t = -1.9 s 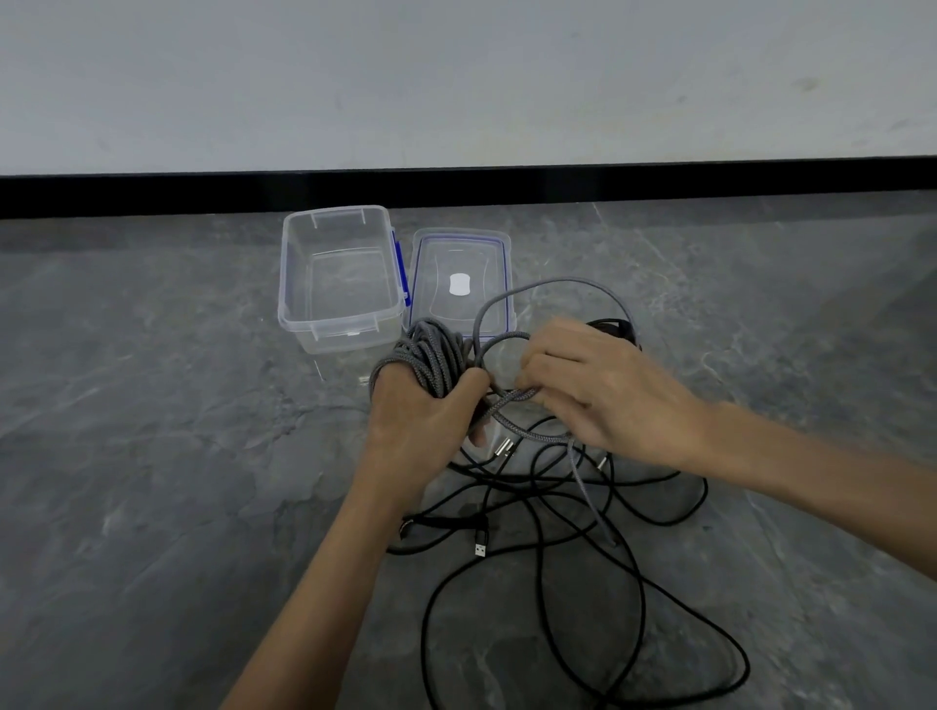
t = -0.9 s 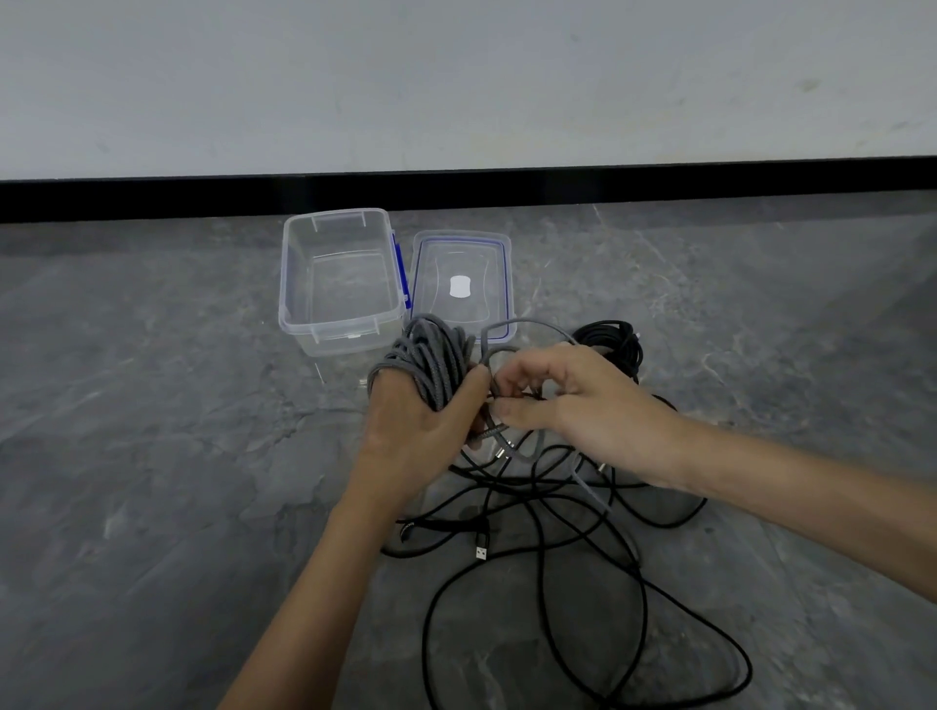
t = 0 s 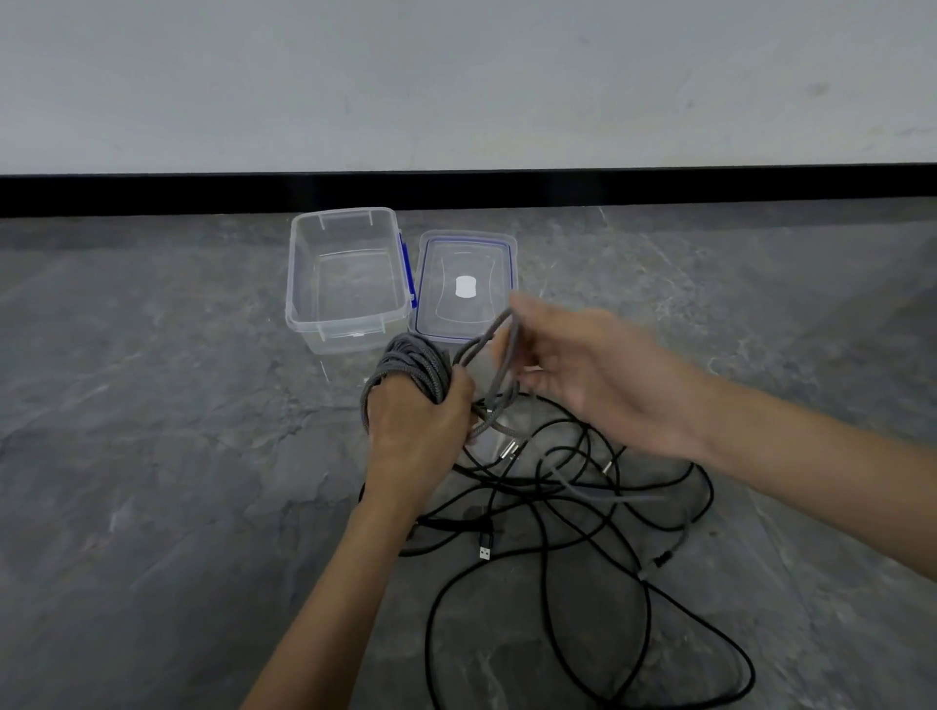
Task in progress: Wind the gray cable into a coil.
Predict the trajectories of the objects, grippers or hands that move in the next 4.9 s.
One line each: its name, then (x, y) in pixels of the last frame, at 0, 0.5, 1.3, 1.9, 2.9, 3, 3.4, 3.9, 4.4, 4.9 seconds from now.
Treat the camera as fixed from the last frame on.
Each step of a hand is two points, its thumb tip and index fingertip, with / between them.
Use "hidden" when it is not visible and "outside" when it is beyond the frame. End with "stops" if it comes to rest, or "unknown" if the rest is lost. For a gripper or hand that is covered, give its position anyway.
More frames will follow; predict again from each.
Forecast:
gray braided cable: (417, 366) (391, 367) (399, 412) (409, 411) (377, 403) (375, 401) (387, 381) (392, 384) (408, 382) (386, 377)
left hand: (460, 355)/(451, 396) (432, 369)/(428, 413) (437, 407)/(436, 461) (455, 400)/(443, 433) (431, 376)/(398, 407) (432, 375)/(396, 404) (435, 359)/(407, 374) (442, 366)/(441, 396) (454, 367)/(467, 413) (422, 353)/(437, 399)
right hand: (504, 305)/(488, 352) (564, 253)/(556, 291) (614, 287)/(604, 316) (503, 408)/(458, 367) (463, 421)/(493, 452) (468, 442)/(482, 466) (498, 376)/(488, 398) (486, 376)/(480, 384) (487, 372)/(492, 371) (520, 374)/(532, 382)

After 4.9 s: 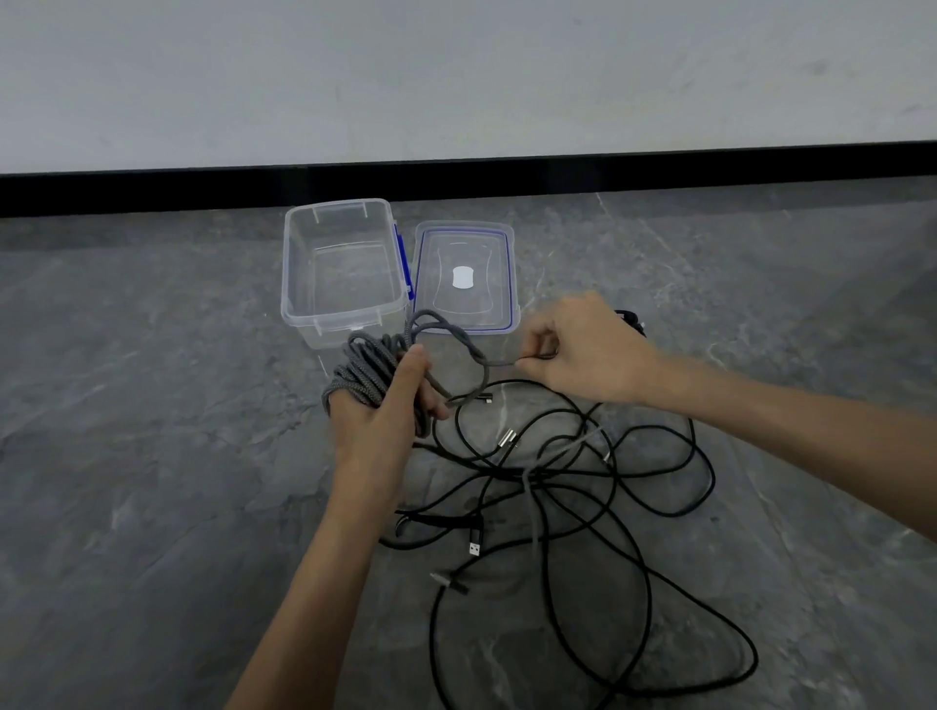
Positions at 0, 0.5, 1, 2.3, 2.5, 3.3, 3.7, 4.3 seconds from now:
gray braided cable: (381, 369) (402, 376) (406, 375) (445, 383) (437, 372) (415, 363) (396, 367) (420, 371)
left hand: (417, 343)/(432, 390) (444, 368)/(446, 416) (458, 365)/(464, 362) (384, 323)/(404, 343) (416, 313)/(420, 337) (456, 328)/(430, 358) (411, 316)/(409, 348) (424, 316)/(420, 347)
right hand: (517, 363)/(529, 371) (572, 344)/(577, 351) (560, 373)/(573, 375) (498, 403)/(492, 413) (497, 382)/(497, 390) (503, 345)/(493, 354) (512, 406)/(514, 390) (512, 409)/(519, 392)

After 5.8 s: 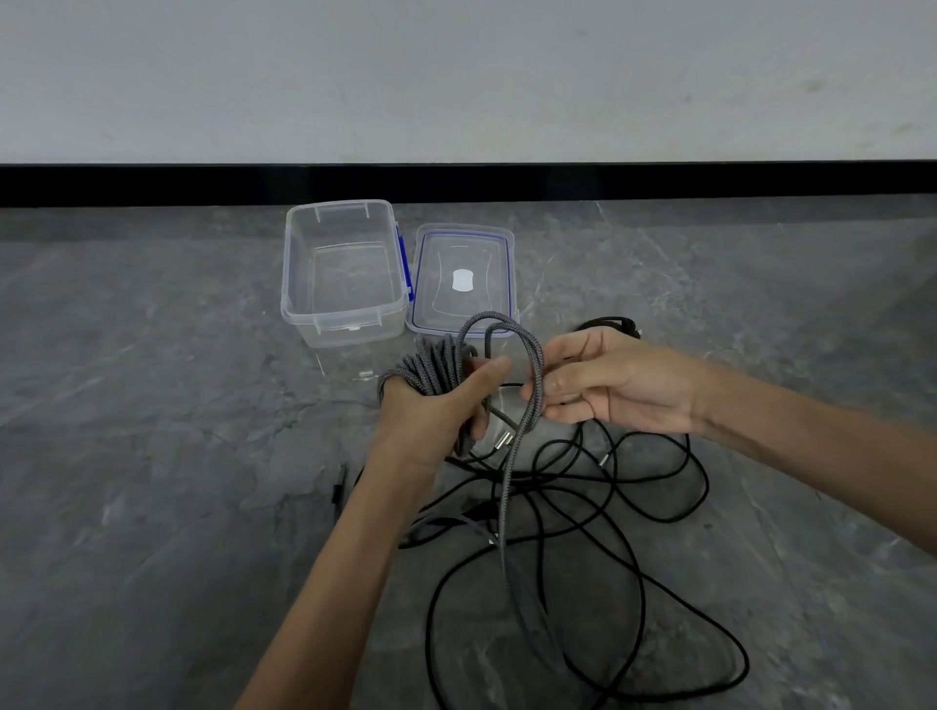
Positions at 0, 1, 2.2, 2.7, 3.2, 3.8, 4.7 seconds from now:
gray braided cable: (439, 370) (442, 394) (435, 427) (434, 440) (430, 447) (428, 454) (479, 447)
left hand: (505, 361)/(490, 377) (488, 416)/(481, 426) (470, 395)/(459, 433) (467, 405)/(469, 427) (466, 404)/(454, 429) (466, 431)/(454, 466) (504, 411)/(487, 433)
right hand: (538, 393)/(515, 373) (526, 321)/(548, 315) (497, 423)/(477, 432) (479, 434)/(470, 411) (526, 497)/(512, 489) (619, 253)/(609, 278) (497, 397)/(491, 389)

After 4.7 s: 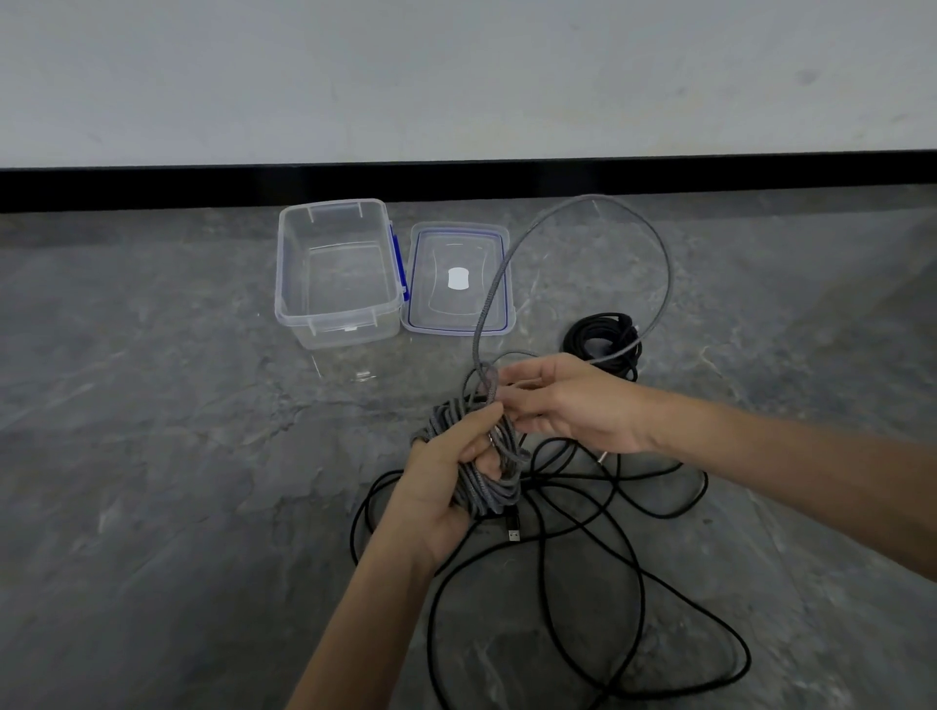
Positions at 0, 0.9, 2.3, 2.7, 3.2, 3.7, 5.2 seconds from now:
gray braided cable: (476, 447) (454, 447) (437, 463) (455, 450) (475, 438) (478, 441) (462, 419)
left hand: (500, 410)/(483, 433) (491, 407)/(489, 418) (445, 409)/(422, 443) (473, 406)/(439, 442) (494, 400)/(445, 446) (485, 402)/(448, 446) (470, 376)/(431, 423)
right hand: (493, 396)/(487, 388) (473, 424)/(488, 449) (523, 343)/(523, 356) (498, 386)/(482, 372) (523, 404)/(517, 412) (486, 384)/(441, 365) (507, 381)/(480, 356)

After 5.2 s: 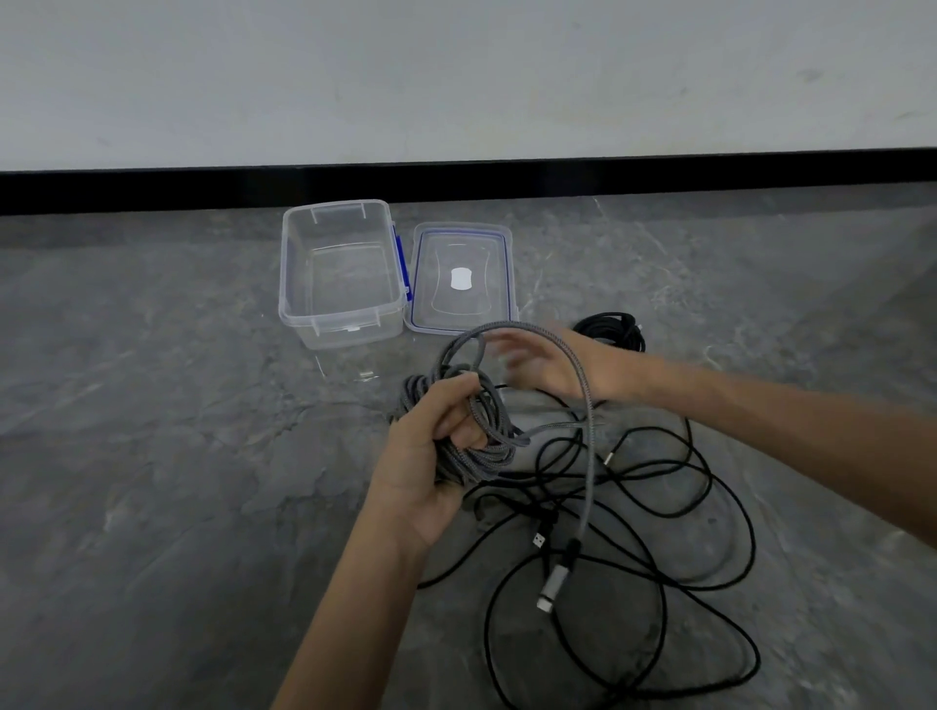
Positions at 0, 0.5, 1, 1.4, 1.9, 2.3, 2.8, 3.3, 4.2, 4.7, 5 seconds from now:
gray braided cable: (466, 419) (466, 413) (442, 394) (423, 405) (425, 403) (439, 406) (425, 404) (469, 398) (421, 386) (356, 384) (384, 377)
left hand: (473, 375)/(435, 423) (469, 373)/(440, 416) (457, 348)/(416, 394) (411, 340)/(413, 365) (398, 335)/(411, 354) (416, 343)/(425, 360) (436, 348)/(455, 366) (448, 354)/(467, 374) (418, 327)/(447, 324) (321, 315)/(343, 345) (359, 302)/(377, 330)
right hand: (510, 381)/(483, 356) (503, 370)/(526, 382) (573, 423)/(589, 436) (476, 396)/(484, 419) (476, 408)/(488, 404) (498, 425)/(513, 449) (485, 337)/(466, 343) (492, 373)/(457, 356) (463, 357)/(432, 406) (472, 466)/(465, 497) (465, 428)/(459, 418)

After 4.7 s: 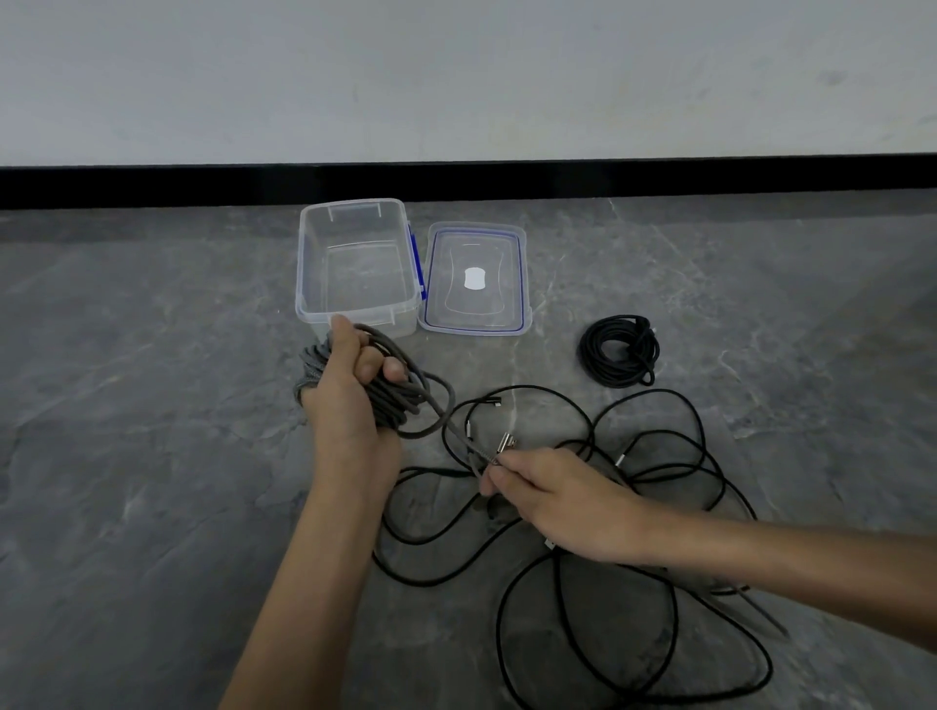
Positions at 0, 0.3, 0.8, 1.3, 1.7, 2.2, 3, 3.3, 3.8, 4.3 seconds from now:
gray braided cable: (375, 381) (403, 375) (422, 383) (418, 375) (419, 381) (420, 376) (448, 391) (457, 389) (443, 383) (418, 378)
left hand: (342, 312)/(364, 342) (380, 299)/(398, 328) (410, 312)/(424, 342) (443, 320)/(440, 362) (437, 322)/(456, 376) (439, 318)/(442, 366) (421, 332)/(434, 362) (399, 327)/(418, 351) (414, 321)/(429, 331) (439, 312)/(459, 365)
right hand: (487, 465)/(479, 495) (482, 427)/(475, 417) (485, 415)/(482, 403) (510, 388)/(508, 359) (491, 432)/(477, 424) (483, 373)/(482, 417) (533, 317)/(519, 357) (507, 376)/(494, 430) (518, 370)/(508, 363) (475, 437)/(476, 437)

